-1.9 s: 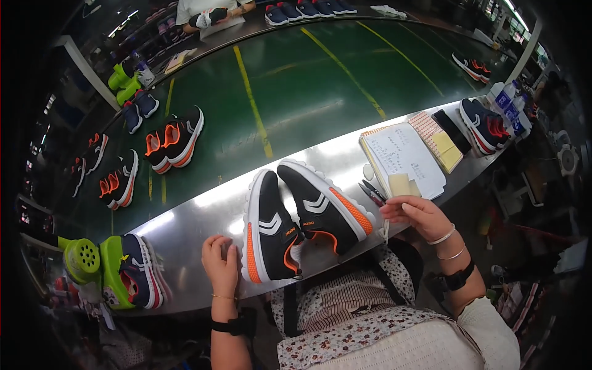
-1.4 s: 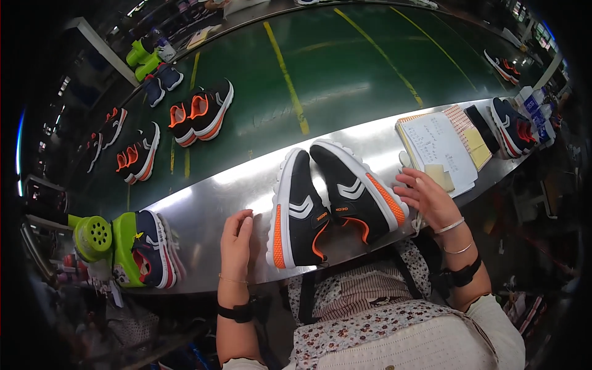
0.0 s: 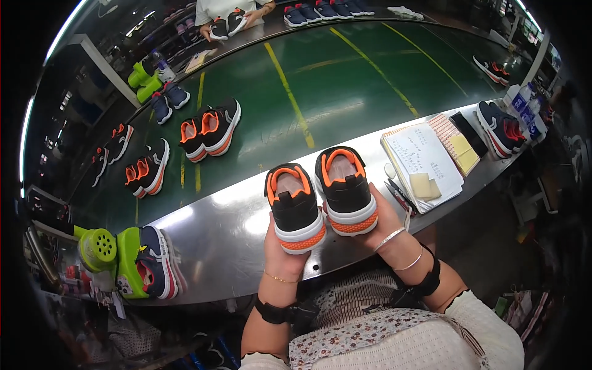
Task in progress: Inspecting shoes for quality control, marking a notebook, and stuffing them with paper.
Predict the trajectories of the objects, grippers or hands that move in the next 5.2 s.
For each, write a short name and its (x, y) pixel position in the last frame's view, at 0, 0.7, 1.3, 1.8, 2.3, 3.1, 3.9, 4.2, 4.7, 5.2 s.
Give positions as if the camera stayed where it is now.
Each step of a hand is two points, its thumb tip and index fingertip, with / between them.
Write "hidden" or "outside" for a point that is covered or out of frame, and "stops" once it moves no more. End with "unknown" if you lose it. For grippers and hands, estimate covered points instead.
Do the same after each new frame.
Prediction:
black and orange sneaker: (294, 207) (290, 208) (243, 204) (254, 212) (223, 211) (206, 215) (194, 217) (187, 218) (178, 223) (181, 235)
black and orange sneaker: (346, 190) (338, 193) (366, 177) (331, 194) (346, 188) (332, 194) (313, 201) (308, 204) (304, 208) (286, 222)
left hand: (277, 209)/(297, 197) (271, 209)/(293, 200) (226, 228)/(241, 211) (227, 227)/(253, 208) (206, 238)/(219, 219) (201, 242)/(202, 227) (191, 244)/(192, 228) (186, 244)/(185, 229) (183, 249)/(179, 233) (161, 256)/(180, 229)
right hand: (366, 183)/(341, 184) (357, 186)/(331, 186) (379, 191)/(370, 181) (366, 200)/(340, 189) (360, 205)/(350, 195) (335, 217)/(335, 206) (316, 223)/(317, 215) (309, 228)/(310, 217) (301, 237)/(306, 222) (306, 248)/(294, 216)

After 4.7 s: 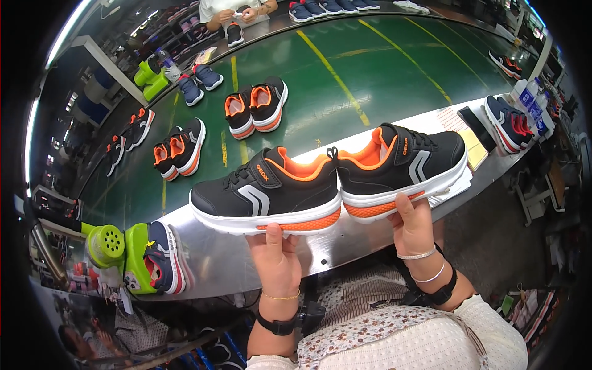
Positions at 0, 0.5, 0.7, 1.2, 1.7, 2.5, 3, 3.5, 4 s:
black and orange sneaker: (266, 192) (266, 208) (287, 210) (287, 213) (292, 232) (283, 234) (260, 236) (249, 236) (253, 236)
black and orange sneaker: (400, 170) (386, 183) (366, 189) (345, 197) (355, 220) (343, 221) (324, 222) (312, 224) (315, 224)
left hand: (270, 223)/(258, 209) (237, 235)/(256, 206) (257, 225)/(292, 210) (251, 222)/(294, 212) (252, 237)/(301, 221) (242, 238)/(280, 228) (224, 242)/(249, 231) (217, 240)/(240, 229) (221, 242)/(240, 227)
right hand: (401, 195)/(396, 187) (409, 203)/(387, 181) (403, 196)/(361, 193) (376, 191)/(338, 199) (380, 210)/(341, 218) (371, 212)/(338, 222) (355, 218)/(338, 210) (345, 218)/(334, 207) (349, 215)/(335, 208)

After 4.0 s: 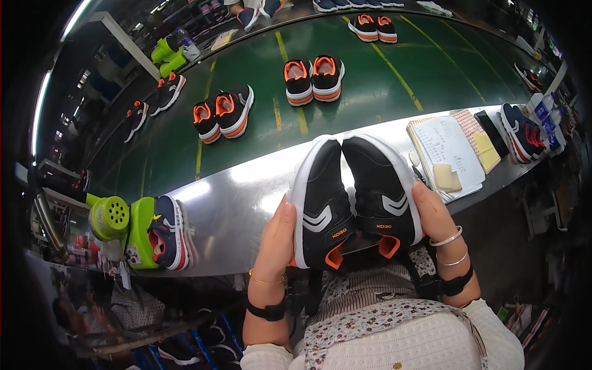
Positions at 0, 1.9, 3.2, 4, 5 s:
black and orange sneaker: (320, 202) (287, 243) (281, 209) (264, 198) (264, 198)
black and orange sneaker: (381, 192) (370, 226) (322, 200) (309, 192) (309, 192)
left hand: (289, 204)/(302, 193) (307, 237)/(331, 238) (288, 229)/(274, 203) (244, 235)/(241, 225) (231, 235)/(228, 231)
right hand: (417, 184)/(397, 180) (361, 242)/(338, 238) (345, 214)/(356, 190) (461, 161)/(459, 153) (443, 157)/(443, 155)

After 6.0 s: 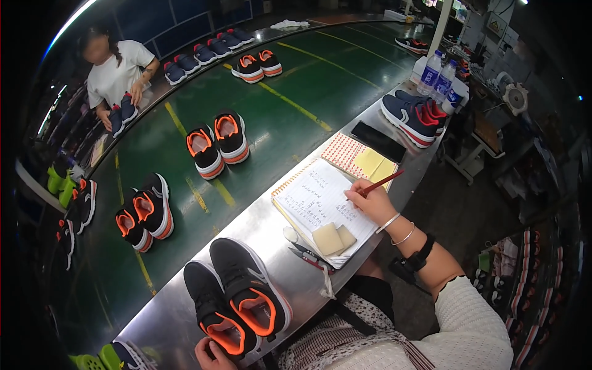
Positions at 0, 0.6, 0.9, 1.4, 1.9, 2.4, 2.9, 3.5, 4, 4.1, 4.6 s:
black and orange sneaker: (218, 309) (218, 309) (218, 309) (218, 289) (418, 265) (518, 218) hidden hidden hidden hidden hidden
black and orange sneaker: (250, 286) (250, 286) (250, 286) (256, 280) (433, 271) (520, 241) hidden hidden hidden hidden hidden
red pen: (378, 184) (373, 181) (366, 191) (390, 205) (390, 205) (390, 205) (390, 205) (390, 205) hidden hidden hidden
black and orange sneaker: (204, 152) (204, 152) (204, 152) (204, 152) (204, 152) (204, 152) (204, 152) (204, 152) (254, 143) (255, 144) (174, 222)
black and orange sneaker: (231, 137) (231, 137) (231, 137) (231, 137) (231, 137) (231, 137) (231, 137) (231, 137) (282, 128) (281, 129) (191, 200)
left hand: (212, 342)/(208, 339) (211, 340)/(207, 337) (215, 346)/(211, 342) (204, 282)/(197, 267) (444, 360)/(463, 334) (476, 282)/(483, 257) (432, 188)/(435, 168) (208, 312)/(180, 290) (230, 326)/(188, 299) (230, 327)/(189, 301) (231, 319)/(192, 295)
right hand: (347, 194)/(350, 198) (345, 192)/(351, 195) (356, 174)/(349, 171) (254, 350)/(233, 333) (254, 364)/(246, 327) (507, 245)/(514, 232) (568, 242)/(572, 243) (399, 253)/(396, 231) (274, 159)/(267, 137) (270, 161)/(267, 140) (180, 251)/(177, 231)

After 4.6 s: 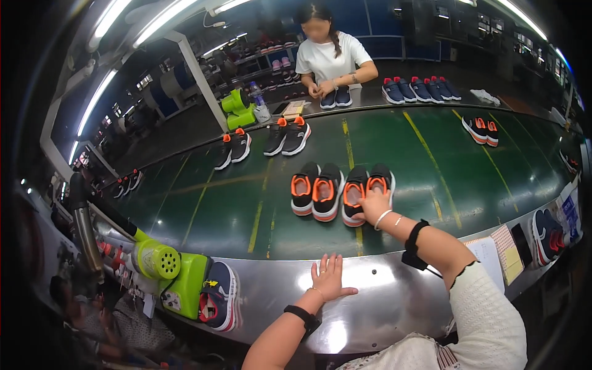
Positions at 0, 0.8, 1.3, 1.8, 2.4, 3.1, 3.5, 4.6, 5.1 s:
black and orange sneaker: (355, 195) (374, 293) (368, 293) (358, 296) (361, 299) (356, 293) (358, 286) (345, 291) (345, 302)
black and orange sneaker: (380, 189) (407, 282) (403, 289) (410, 290) (406, 294) (409, 287) (400, 282) (399, 286) (393, 296)
left hand: (356, 293)/(337, 257) (345, 288)/(330, 254) (349, 300)/(341, 281) (344, 316)/(348, 300) (350, 314)/(357, 301) (346, 320)/(344, 295) (359, 326)/(339, 292) (343, 325)/(337, 300) (322, 302)/(317, 287)
right hand: (355, 220)/(360, 204) (390, 326)/(392, 305) (432, 298)/(432, 282) (421, 306)/(413, 291) (412, 313)/(404, 304) (417, 311)/(413, 287) (405, 321)/(417, 287) (402, 323)/(411, 298) (419, 289)/(417, 281)

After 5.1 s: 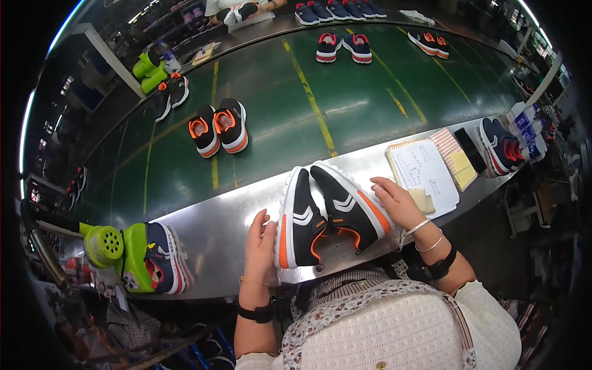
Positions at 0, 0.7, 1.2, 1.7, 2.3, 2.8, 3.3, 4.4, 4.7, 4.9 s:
black and orange sneaker: (300, 219) (280, 213) (290, 206) hidden hidden (281, 206) (250, 198) (304, 205) (303, 196) (286, 184)
black and orange sneaker: (350, 203) (352, 192) (335, 196) (334, 198) (330, 199) (327, 198) (321, 197) (326, 155) (323, 148) (297, 167)
left hand: (276, 224)/(268, 210) (259, 213)/(278, 205) (278, 208)/(293, 200) unknown
right hand: (375, 191)/(371, 184) (368, 181)/(347, 185) (353, 186)/(328, 187) (350, 188)/(326, 190) (349, 189)/(323, 191) (348, 187)/(321, 189) (345, 193)/(345, 180) (397, 204)/(344, 169) (382, 197)/(339, 167) (339, 205)/(325, 166)

